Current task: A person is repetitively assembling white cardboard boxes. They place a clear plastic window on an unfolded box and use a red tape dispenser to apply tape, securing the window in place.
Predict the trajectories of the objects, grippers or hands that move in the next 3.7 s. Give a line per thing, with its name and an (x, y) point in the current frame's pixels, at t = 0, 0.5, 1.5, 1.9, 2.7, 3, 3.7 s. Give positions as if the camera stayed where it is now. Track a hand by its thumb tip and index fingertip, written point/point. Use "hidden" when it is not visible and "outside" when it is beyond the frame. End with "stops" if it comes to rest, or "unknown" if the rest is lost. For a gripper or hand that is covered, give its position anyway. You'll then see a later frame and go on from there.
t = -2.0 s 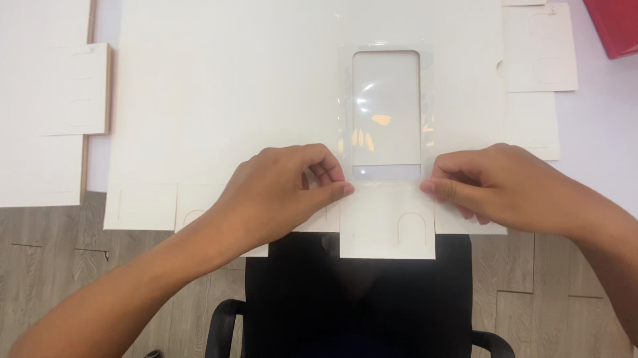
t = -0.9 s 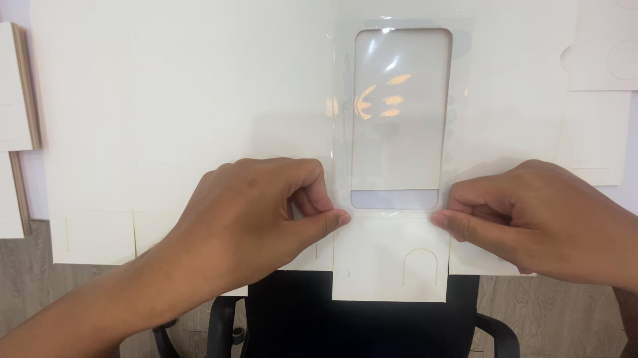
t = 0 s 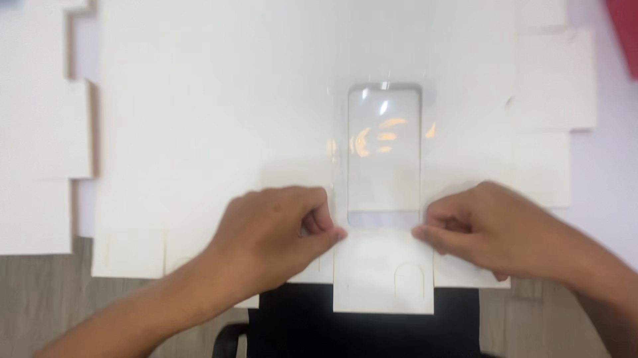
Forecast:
strip of clear tape: (379, 233) (374, 231) (377, 229) (386, 210) (373, 220) (369, 231) (387, 234)
left hand: (339, 230)/(318, 242) (328, 239)/(319, 226) (339, 239)/(301, 244) (337, 237)/(302, 243) (317, 232)/(295, 222) (309, 230)/(295, 218) (340, 241)/(346, 213)
right hand: (416, 232)/(465, 252) (419, 229)/(436, 247) (417, 218)/(449, 237) (429, 190)/(469, 206) (419, 212)/(479, 226) (429, 240)/(459, 263) (446, 237)/(463, 263)

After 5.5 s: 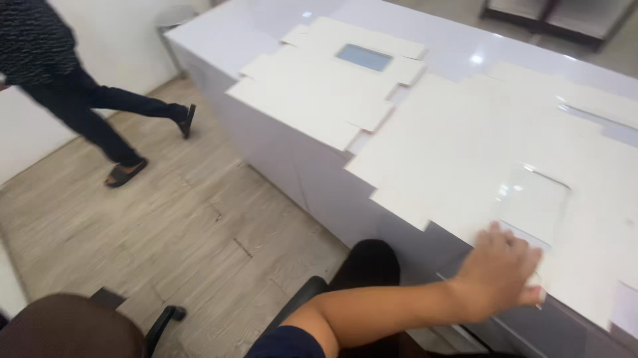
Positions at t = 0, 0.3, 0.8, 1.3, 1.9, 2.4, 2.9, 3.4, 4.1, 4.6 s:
left hand: (544, 295)/(524, 257) (514, 235)/(519, 238) unknown

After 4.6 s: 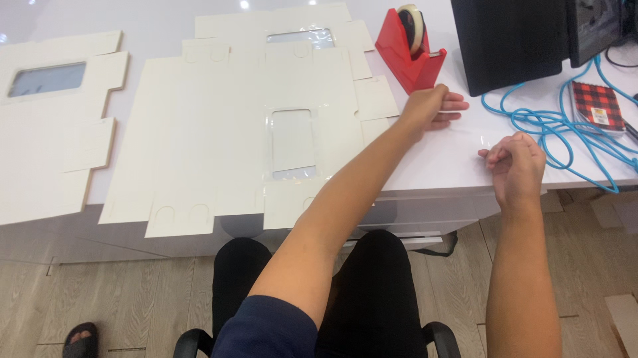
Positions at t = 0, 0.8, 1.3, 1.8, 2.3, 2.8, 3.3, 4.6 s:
strip of clear tape: (465, 121) (355, 107) (331, 130) (328, 133) stops
left hand: (445, 87)/(460, 97) (338, 50)/(344, 57) (323, 85)/(321, 78) (321, 86)/(317, 82) (322, 88)/(320, 89) stops
right hand: (500, 146)/(507, 156) (379, 166)/(372, 167) (340, 180)/(340, 184) (335, 186)/(340, 187) (327, 188)/(339, 191) (324, 188)/(337, 193) (325, 184)/(342, 185) (323, 185)/(341, 180)

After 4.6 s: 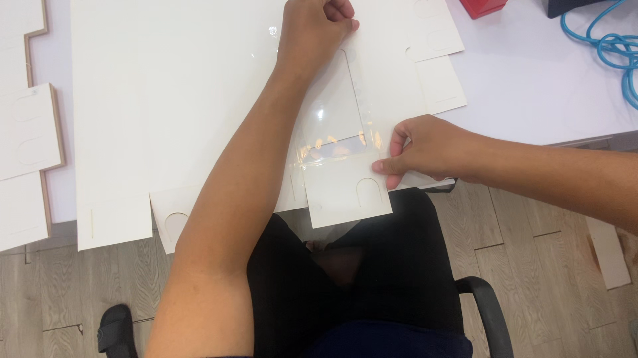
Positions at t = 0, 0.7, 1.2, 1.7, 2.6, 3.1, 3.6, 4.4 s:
left hand: (351, 26)/(348, 22) (351, 26)/(348, 21) (351, 27)/(347, 21) (351, 27)/(349, 23) (349, 29)/(346, 11) (345, 23)/(340, 1) (339, 13)/outside (336, 14)/outside
right hand: (374, 167)/(398, 159) (371, 166)/(397, 159) (372, 167)/(397, 159) (371, 167)/(396, 161) (391, 142)/(381, 127) (387, 64)/(370, 53) (360, 62)/(352, 34) (361, 55)/(350, 37)

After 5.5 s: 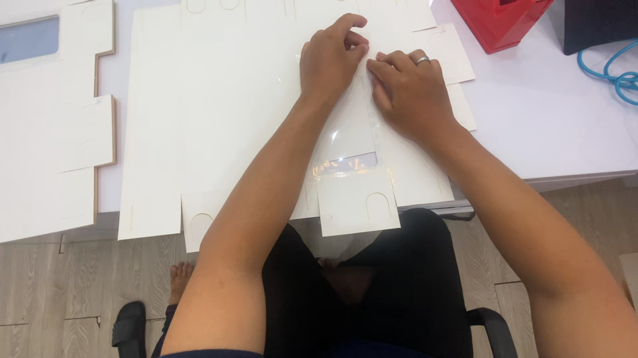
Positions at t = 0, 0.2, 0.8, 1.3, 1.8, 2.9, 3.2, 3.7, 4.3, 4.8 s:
white box blank with taped plastic window: (277, 106) (277, 106) (277, 106) (277, 106) (277, 106) (247, 108) (275, 126) (316, 270) (337, 274) (337, 260)
left hand: (358, 48)/(363, 28) (356, 47)/(360, 24) (337, 25)/(352, 15) (319, 78)/(331, 68) (308, 159)/(305, 136) (182, 223)/(195, 184) (366, 199)/(378, 164) outside/(242, 347) outside/(236, 319) outside/(186, 342)
right hand: (381, 81)/(371, 66) (380, 81)/(370, 67) (378, 80)/(364, 52) (409, 57)/(394, 24) (367, 95)/(366, 67) (496, 37)/(476, 30) (416, 212)/(431, 125) (460, 264)/(461, 222) (509, 301)/(443, 278) (470, 310)/(475, 272)

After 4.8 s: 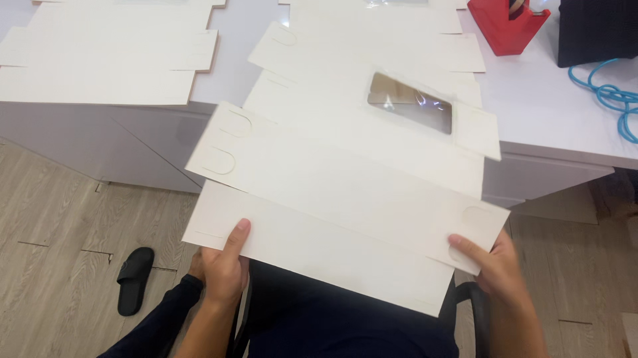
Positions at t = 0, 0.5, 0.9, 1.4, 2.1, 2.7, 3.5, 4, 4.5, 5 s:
white box blank with taped plastic window: (354, 164) (382, 26) (377, 37) (387, 57) outside (386, 3) (367, 53) stops
stack of windowed white box blanks: (379, 35) (379, 35) (379, 35) (386, 52) outside (388, 6) (368, 56) stops
left hand: (245, 222)/(229, 194) (275, 85)/(259, 59) (288, 58)/(264, 33) (277, 67)/(274, 68) (262, 10)/(265, 14) (259, 9)/(257, 20) (266, 46)/(239, 29) (204, 95)/(181, 66) (161, 105)/(174, 102) (154, 100)/(166, 98)
right hand: (453, 239)/(462, 216) (474, 57)/(481, 32) (455, 55)/(485, 37) (474, 67)/(479, 49) (517, 26)/(526, 21) (494, 30)/(518, 14) (456, 64)/(475, 41) (480, 72)/(482, 60) (475, 77)/(478, 65) (476, 76)/(476, 64)

